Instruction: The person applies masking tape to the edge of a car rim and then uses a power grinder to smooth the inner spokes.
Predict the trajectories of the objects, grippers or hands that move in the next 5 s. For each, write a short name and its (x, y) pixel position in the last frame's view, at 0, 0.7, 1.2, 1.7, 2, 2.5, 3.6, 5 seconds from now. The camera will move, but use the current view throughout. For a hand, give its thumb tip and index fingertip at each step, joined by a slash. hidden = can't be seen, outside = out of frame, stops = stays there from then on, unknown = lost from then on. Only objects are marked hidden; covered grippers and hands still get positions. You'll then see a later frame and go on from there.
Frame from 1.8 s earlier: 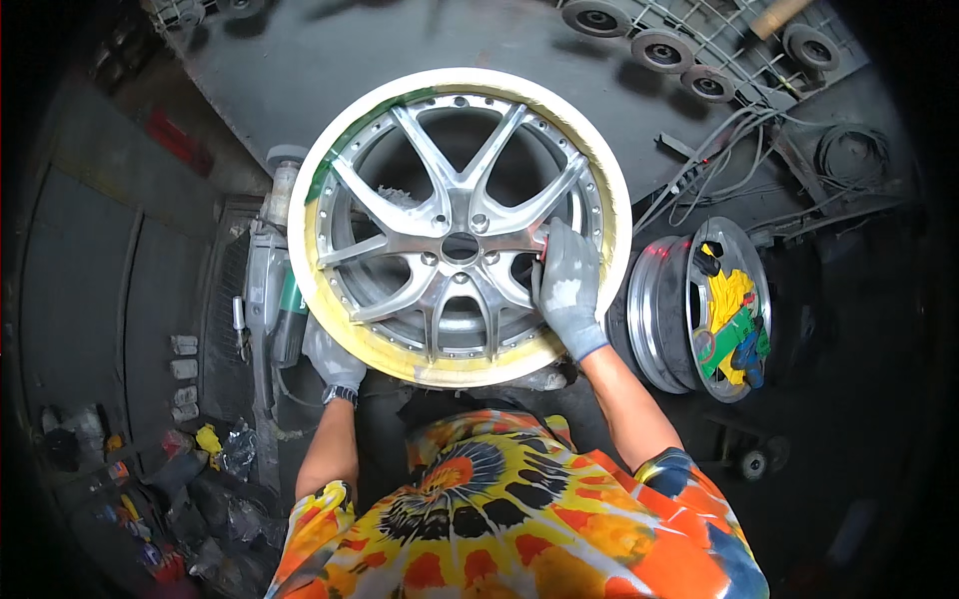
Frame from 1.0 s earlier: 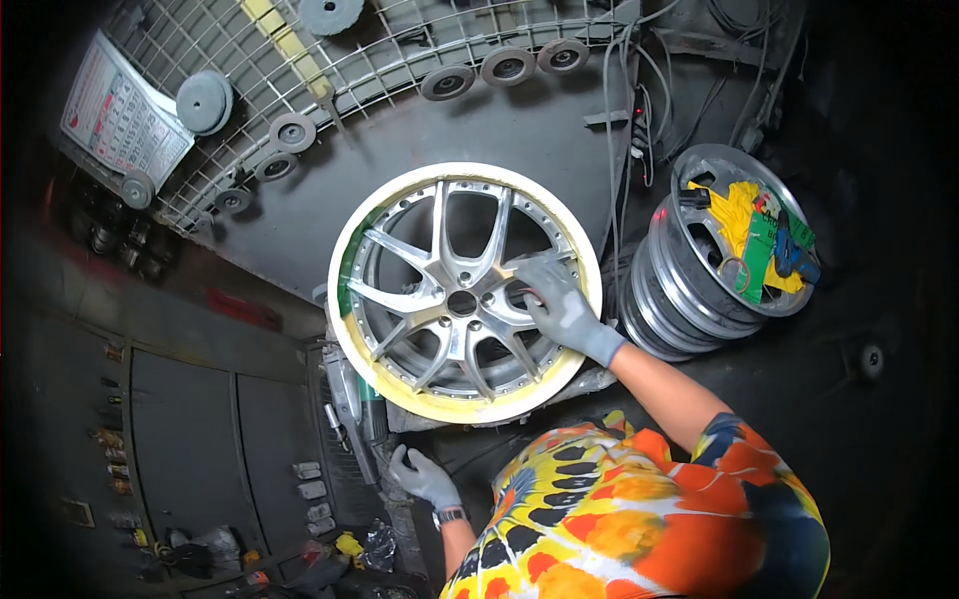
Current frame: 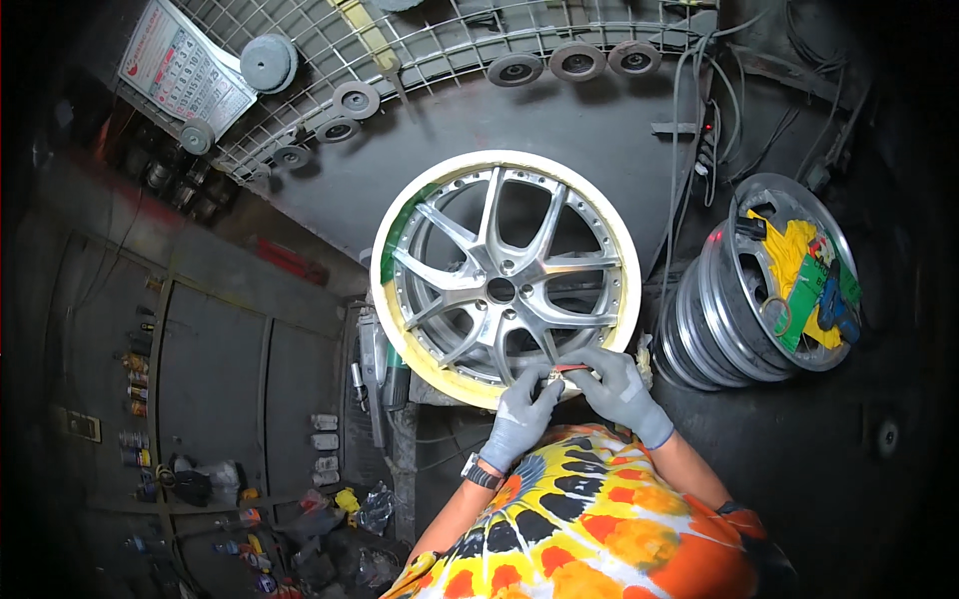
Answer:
red sandpaper strip with pale backing: (566, 373) (583, 266) hidden hidden hidden hidden hidden hidden
left hand: (556, 384)/(553, 378) (366, 302)/(360, 294) (382, 296)/(382, 291) (387, 301)/(388, 296) (386, 297)/(388, 292) (390, 290)/(391, 294) (397, 302)/(396, 306) (389, 305)/(388, 307)
right hand: (572, 372)/(564, 360) (587, 258)/(574, 234) (585, 299)/(578, 259) (586, 287)/(584, 253) (597, 280)/(599, 257) (594, 272)/(594, 250) (593, 283)/(596, 265) (582, 297)/(577, 255)

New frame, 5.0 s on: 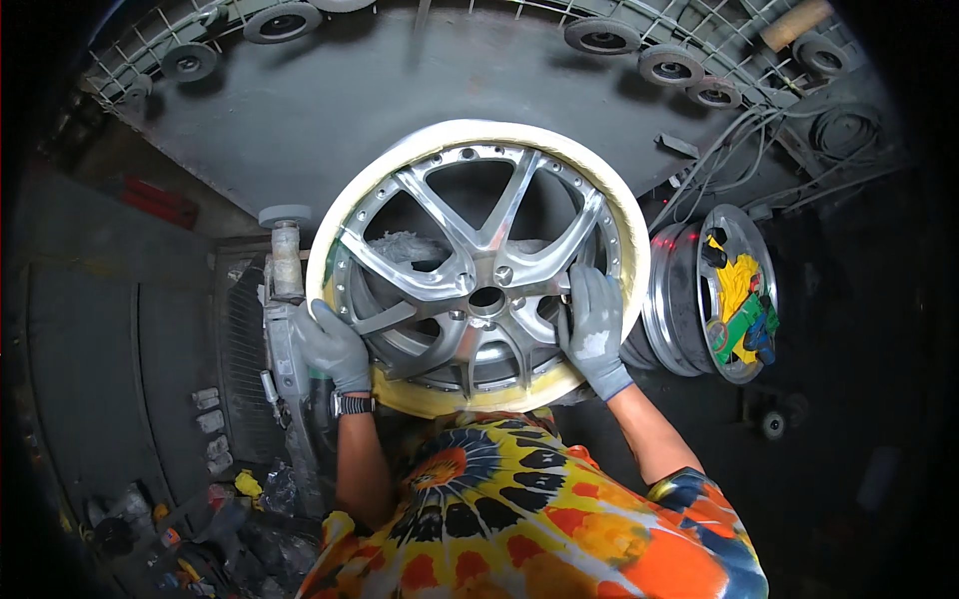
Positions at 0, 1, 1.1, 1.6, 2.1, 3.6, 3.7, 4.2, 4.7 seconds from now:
red sandpaper strip with pale backing: hidden hidden hidden (513, 396) (530, 448) hidden hidden hidden hidden
left hand: (317, 297)/(312, 295) (319, 285)/(315, 282) (316, 286)/(308, 280) (479, 409)/(465, 385) (516, 444)/(507, 433) (557, 550)/(562, 492) (535, 525)/(541, 460) (420, 492)/(463, 417) (499, 503)/(531, 465)
right hand: (568, 306)/(577, 264) (566, 285)/(564, 257) (577, 294)/(573, 265) (496, 402)/(500, 357) (535, 452)/(526, 428) (606, 511)/(593, 428) (552, 554)/(545, 475) (441, 557)/(488, 510) (452, 576)/(532, 538)

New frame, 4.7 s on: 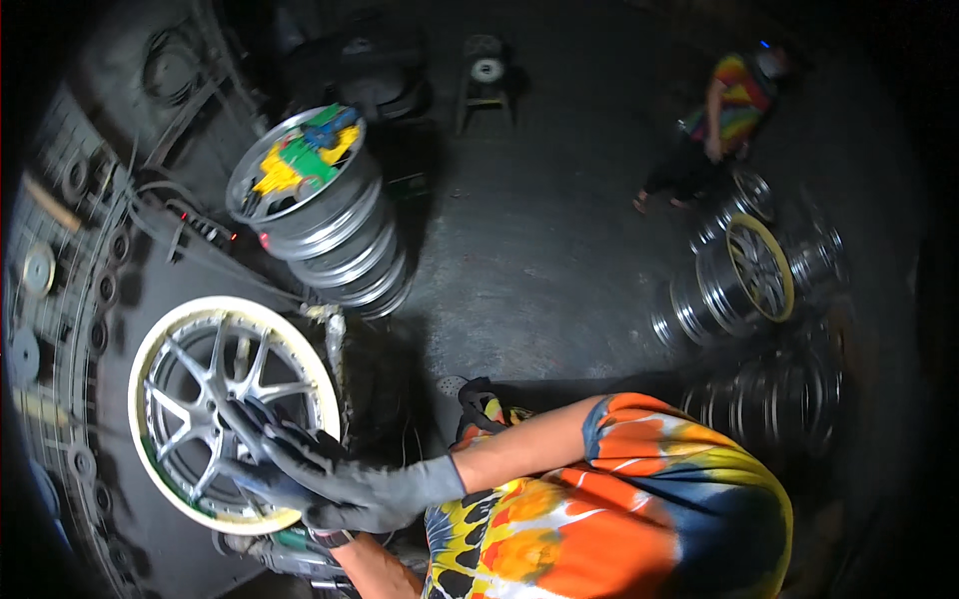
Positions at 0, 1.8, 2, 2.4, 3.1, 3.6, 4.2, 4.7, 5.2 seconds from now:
red sandpaper strip with pale backing: hidden hidden hidden hidden (307, 422) (327, 398) (348, 410) (337, 408) (345, 420)
left hand: (261, 457)/(216, 433) (243, 433)/(236, 377) (276, 445)/(295, 370) (267, 430)/(267, 383) (311, 427)/(298, 413) (325, 408)/(321, 403) (350, 424)/(350, 425) (331, 423)/(336, 424) (359, 433)/(363, 439)
right hand: (313, 517)/(271, 440) (292, 463)/(258, 382) (271, 373)/(252, 330) (295, 423)/(265, 385) (318, 423)/(299, 405) (340, 394)/(334, 391) (358, 411)/(345, 415) (335, 396)/(329, 401) (323, 417)/(315, 421)

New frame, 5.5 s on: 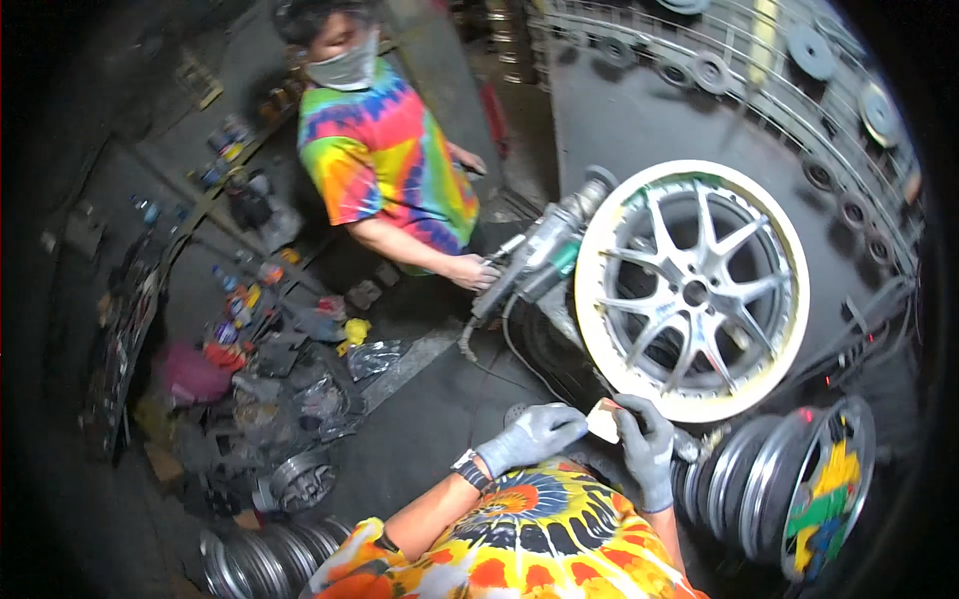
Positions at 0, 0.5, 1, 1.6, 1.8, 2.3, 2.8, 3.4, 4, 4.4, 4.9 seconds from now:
red sandpaper strip with pale backing: (604, 419) (629, 429) (578, 403) (566, 417) (561, 420) (561, 455) outside outside (536, 540) (500, 534) (529, 509)
green and black angle grinder: (557, 262) (557, 262) (569, 269) (569, 269) (553, 283) (563, 413) (683, 595) outside (505, 581) (506, 523) (530, 469)
left hand: (579, 428)/(579, 422) (548, 292)/(538, 281) (571, 303)/(549, 285) (574, 304)/(553, 292) (559, 321)/(538, 313) (540, 462)/(547, 430) (563, 512)/(573, 492) (491, 489)/(490, 479) (458, 522)/(499, 517) (546, 426)/(554, 417) (611, 416)/(593, 405)
right hand: (621, 413)/(618, 399) (644, 429)/(646, 417) (594, 405)/(600, 400) (578, 418)/(588, 416) (573, 419)/(580, 418) (567, 447)/(563, 439) outside/(724, 576) outside/(646, 573) (540, 531)/(531, 516) (506, 533)/(501, 520) (537, 502)/(533, 498)

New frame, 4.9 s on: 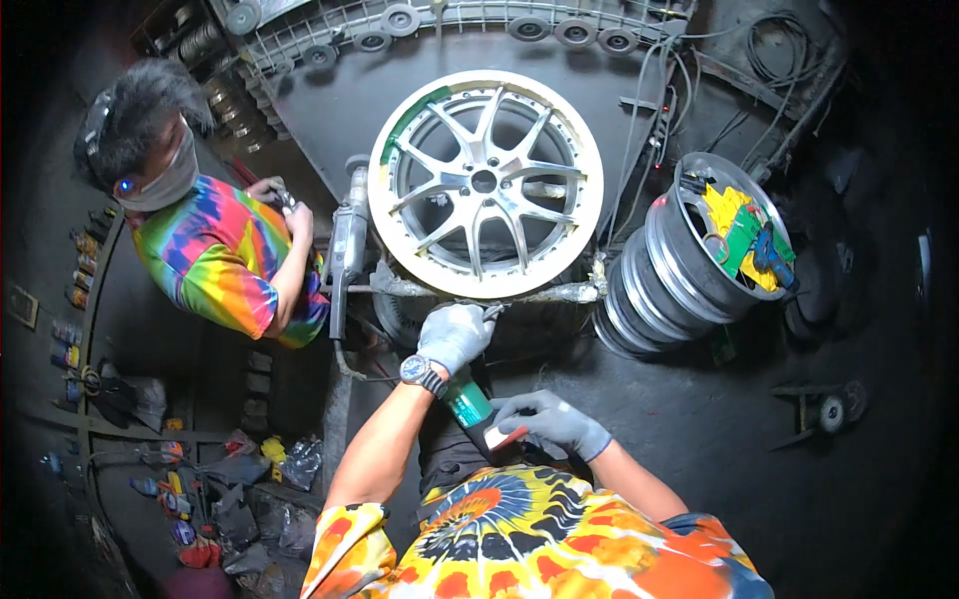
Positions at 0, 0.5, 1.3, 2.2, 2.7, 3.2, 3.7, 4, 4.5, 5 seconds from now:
red sandpaper strip with pale backing: (505, 434) (535, 337) (475, 411) (517, 301) (513, 298) (517, 291) (520, 290) (507, 295) (515, 296) (526, 298)
green and black angle grinder: (468, 400) (466, 393) (451, 373) (458, 381) (459, 379) (460, 377) (464, 375) stops
left hand: (493, 315)/(473, 321) (475, 318)/(473, 306) (480, 292)/(482, 280) (482, 303)/(478, 295) (487, 303)/(480, 294) (485, 299)/(482, 290) (492, 298)/(487, 288) (500, 298)/(490, 291) (505, 294)/(488, 293) (508, 296)/(504, 285)
right hand: (504, 423)/(499, 424) (545, 339)/(537, 317) (483, 404)/(468, 394) (529, 292)/(521, 285) (522, 287)/(515, 281) (524, 279)/(516, 274) (528, 277)/(520, 271) (519, 284)/(509, 275) (524, 285)/(512, 274) (528, 286)/(528, 279)

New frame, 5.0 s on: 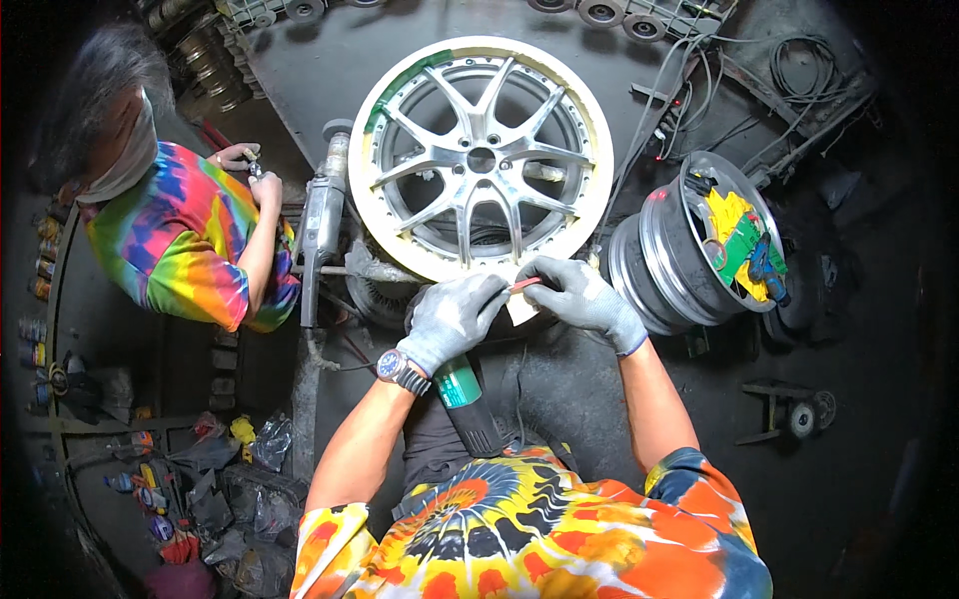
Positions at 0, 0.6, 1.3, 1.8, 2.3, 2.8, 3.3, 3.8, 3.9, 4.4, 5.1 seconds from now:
red sandpaper strip with pale backing: (523, 299) (522, 299) (514, 303) (522, 290) (530, 273) (532, 281) (527, 293) (530, 297) (531, 296) (525, 285) (517, 291)
right hand: (527, 288)/(526, 278) (522, 279)/(524, 278) (537, 313)/(527, 300) (538, 295)/(530, 284) (529, 270)/(538, 262) (519, 265)/(529, 266) (534, 277)/(532, 264) (535, 296)/(534, 282) (536, 314)/(526, 277) (531, 280)/(532, 277) (510, 289)/(521, 289)

